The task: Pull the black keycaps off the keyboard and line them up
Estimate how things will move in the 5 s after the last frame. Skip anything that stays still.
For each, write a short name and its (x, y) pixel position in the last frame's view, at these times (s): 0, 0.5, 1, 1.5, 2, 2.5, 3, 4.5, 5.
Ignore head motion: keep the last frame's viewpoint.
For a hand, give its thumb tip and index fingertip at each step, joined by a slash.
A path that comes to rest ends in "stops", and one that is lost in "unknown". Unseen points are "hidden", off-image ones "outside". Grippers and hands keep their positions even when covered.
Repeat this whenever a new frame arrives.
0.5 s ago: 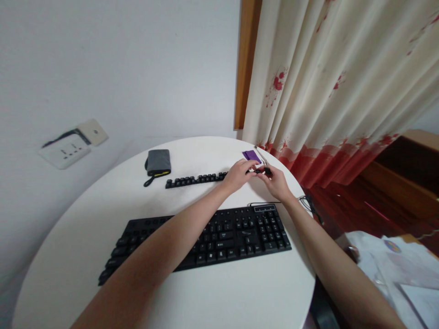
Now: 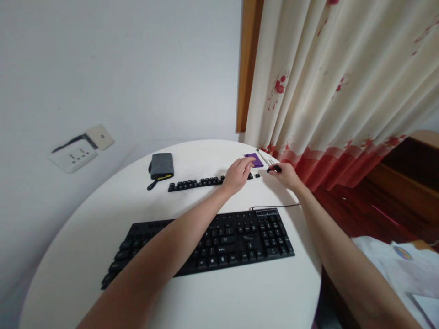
keycap puller with black handle: (275, 168) (269, 173) (268, 174) (269, 174) (269, 174) (276, 178) (281, 203) (270, 167) (274, 168)
left hand: (251, 165)/(256, 161) (248, 165)/(254, 165) (248, 166)/(255, 164) (251, 168)/(257, 166) (251, 168)/(257, 166) (252, 169)/(257, 168) (252, 169)/(258, 169) (262, 180)/(262, 176) (263, 181)/(265, 177)
right hand: (269, 173)/(268, 172) (265, 176)/(263, 175) (263, 177)/(262, 175) (264, 177)/(263, 175) (264, 178)/(264, 177) (273, 181)/(269, 181) (278, 204)/(272, 206) (267, 169)/(264, 175) (270, 168)/(267, 176)

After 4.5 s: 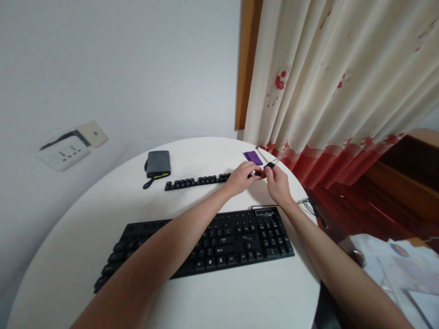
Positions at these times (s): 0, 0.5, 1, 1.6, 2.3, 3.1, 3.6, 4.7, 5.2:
keycap puller with black handle: (270, 165) (274, 167) (279, 166) (271, 174) (275, 171) (272, 172) (272, 172) (274, 172) (281, 165)
black keycap: (259, 173) (262, 176) (260, 174) (259, 175) (267, 172) stops
left hand: (261, 178)/(261, 175) (262, 180)/(264, 175) (259, 176)/(260, 173) (263, 180)/(259, 173) (253, 166)/(256, 169) stops
right hand: (266, 168)/(263, 173) (269, 167)/(266, 175) (276, 168)/(271, 166) (261, 177)/(258, 175) (269, 174)/(268, 173) (267, 173)/(266, 171) (266, 174)/(265, 171) (268, 174)/(269, 177) (278, 163)/(273, 165)

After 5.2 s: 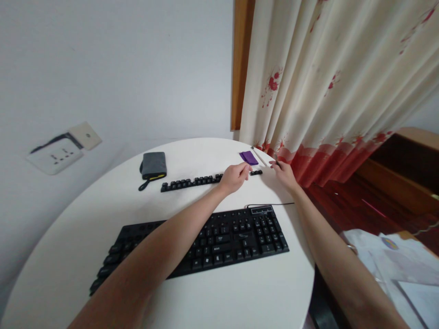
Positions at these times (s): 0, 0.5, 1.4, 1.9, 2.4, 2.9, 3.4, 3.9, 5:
keycap puller with black handle: (276, 164) (282, 190) (282, 194) (265, 160) (267, 168) (269, 168) (268, 172) (268, 173) (270, 169)
left hand: (249, 167)/(252, 173) (250, 168)/(253, 175) (250, 169)/(253, 176) (257, 177)/(256, 173) (256, 179)/(258, 173) (258, 179)/(261, 177) (254, 173)/(257, 172) (254, 175)/(258, 171) (248, 168)/(253, 170)
right hand: (273, 162)/(268, 165) (274, 193)/(276, 193) (275, 194)/(276, 201) (258, 163)/(260, 167) (261, 167)/(259, 170) (261, 167)/(261, 174) (258, 173)/(257, 171) (256, 176)/(256, 173) (266, 173)/(264, 171)

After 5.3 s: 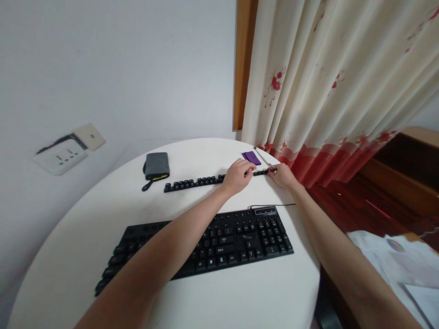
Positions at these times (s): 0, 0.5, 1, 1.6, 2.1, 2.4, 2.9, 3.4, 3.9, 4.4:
keycap puller with black handle: (272, 170) (286, 161) (284, 151) (214, 181) (219, 182) (198, 211) (190, 227) (190, 232) (191, 227) (194, 227)
black keyboard: (202, 243) (202, 243) (202, 243) (207, 244) (260, 238) stops
left hand: (251, 169)/(256, 171) (248, 163)/(254, 164) (213, 171)/(217, 168) (137, 246)/(137, 222) (193, 227)/(179, 243) (191, 215)/(185, 225) (180, 254)/(178, 246) (180, 252)/(180, 245) (183, 261)/(182, 245) (180, 261)/(183, 245)
right hand: (269, 174)/(267, 171) (280, 164)/(278, 160) (275, 147)/(267, 145) (208, 187)/(203, 189) (211, 184)/(205, 180) (189, 217)/(192, 215) (184, 235)/(185, 237) (184, 237)/(184, 246) (186, 229)/(189, 239) (191, 233)/(189, 229)

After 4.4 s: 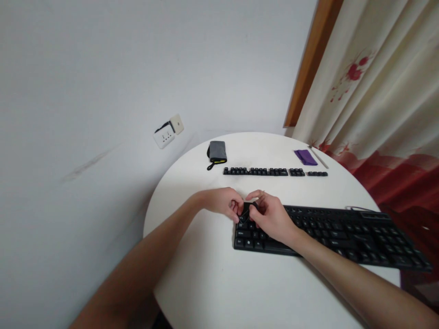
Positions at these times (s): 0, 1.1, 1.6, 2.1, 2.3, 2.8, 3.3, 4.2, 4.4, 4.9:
keycap puller with black handle: (252, 205) (250, 209) (260, 204) (272, 193) (273, 193) (280, 188) stops
black keycap: hidden hidden hidden (255, 191) (256, 190) (257, 188) (258, 192) (224, 181) stops
left hand: (240, 228)/(239, 217) (234, 225)/(237, 215) (241, 218)/(242, 213) (253, 193)/(255, 190) (257, 193)/(260, 189) (259, 193)/(259, 185) (259, 196)/(263, 187) (225, 184)/(224, 180) stops
right hand: (250, 208)/(248, 204) (240, 211)/(243, 215) (250, 202)/(253, 206) (260, 186)/(255, 192) (261, 185)/(256, 190) (265, 179)/(263, 185) (261, 184)/(260, 185) (264, 181)/(262, 189) stops

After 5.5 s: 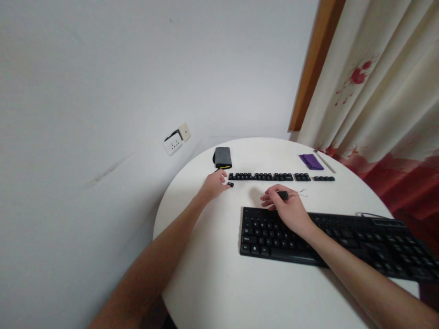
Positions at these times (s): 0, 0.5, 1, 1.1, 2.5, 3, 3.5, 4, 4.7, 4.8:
keycap puller with black handle: (283, 196) (281, 195) (281, 197) (280, 197) (273, 202) (263, 204) (263, 215) (262, 205) (275, 189) (274, 190)
left hand: (228, 187)/(227, 180) (228, 186)/(226, 185) (229, 186)/(226, 185) (229, 186)/(226, 185) (246, 193)/(247, 194) (254, 218)/(253, 219) (251, 213)/(253, 216) (256, 231)/(254, 223) (260, 205)/(264, 200) (262, 206)/(266, 203)
right hand: (268, 188)/(267, 196) (267, 189)/(266, 197) (265, 190)/(265, 198) (265, 191)/(265, 199) (260, 208)/(268, 206) (257, 210)/(262, 214) (254, 220)/(266, 228) (254, 209)/(258, 218) (268, 189)/(267, 195) (268, 189)/(267, 195)

